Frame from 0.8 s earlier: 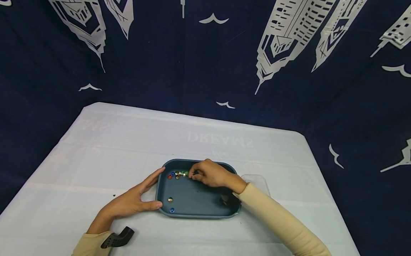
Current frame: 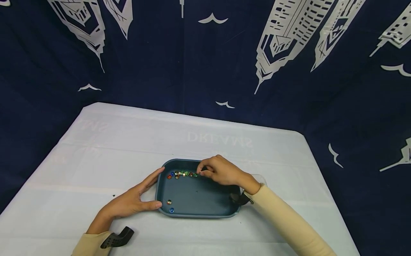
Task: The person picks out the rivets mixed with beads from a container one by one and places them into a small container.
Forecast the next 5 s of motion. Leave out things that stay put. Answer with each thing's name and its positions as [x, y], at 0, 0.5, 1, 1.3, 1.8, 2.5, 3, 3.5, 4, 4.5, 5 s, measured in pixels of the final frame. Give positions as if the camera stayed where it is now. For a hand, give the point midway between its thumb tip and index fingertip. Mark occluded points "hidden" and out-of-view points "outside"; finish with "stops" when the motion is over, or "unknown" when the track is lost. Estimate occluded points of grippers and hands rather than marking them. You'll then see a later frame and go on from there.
small metal rivet: [201, 171] [212, 171] [234, 169] [240, 172] [245, 177] [250, 181] hidden hidden hidden hidden hidden
right hand: [203, 174] [215, 173] [231, 174] [238, 176] [247, 179] [254, 182] [252, 180] [241, 175] [224, 174] [207, 172] [192, 173]

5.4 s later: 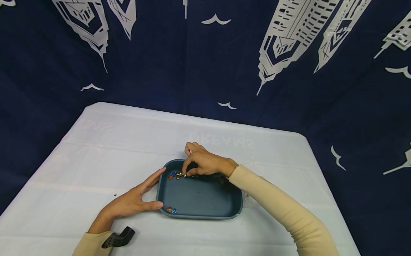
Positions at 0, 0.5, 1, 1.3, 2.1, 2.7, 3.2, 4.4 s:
small metal rivet: [185, 175] [185, 175] [185, 176] [186, 176] [189, 174] [196, 172] [207, 171] [244, 177]
right hand: [189, 176] [188, 176] [188, 177] [189, 178] [192, 176] [200, 173] [211, 172] [246, 178]

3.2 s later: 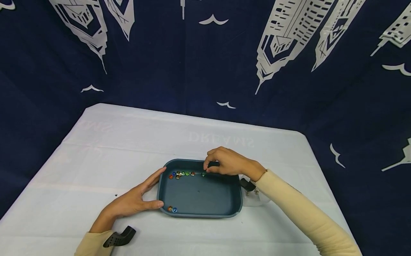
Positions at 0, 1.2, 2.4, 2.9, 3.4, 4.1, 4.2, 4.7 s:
small metal rivet: [206, 170] [243, 176] [246, 185] [246, 185] [246, 185] hidden hidden hidden
right hand: [210, 171] [245, 176] [252, 181] [245, 176] [235, 174] [218, 173] [216, 174] [208, 174]

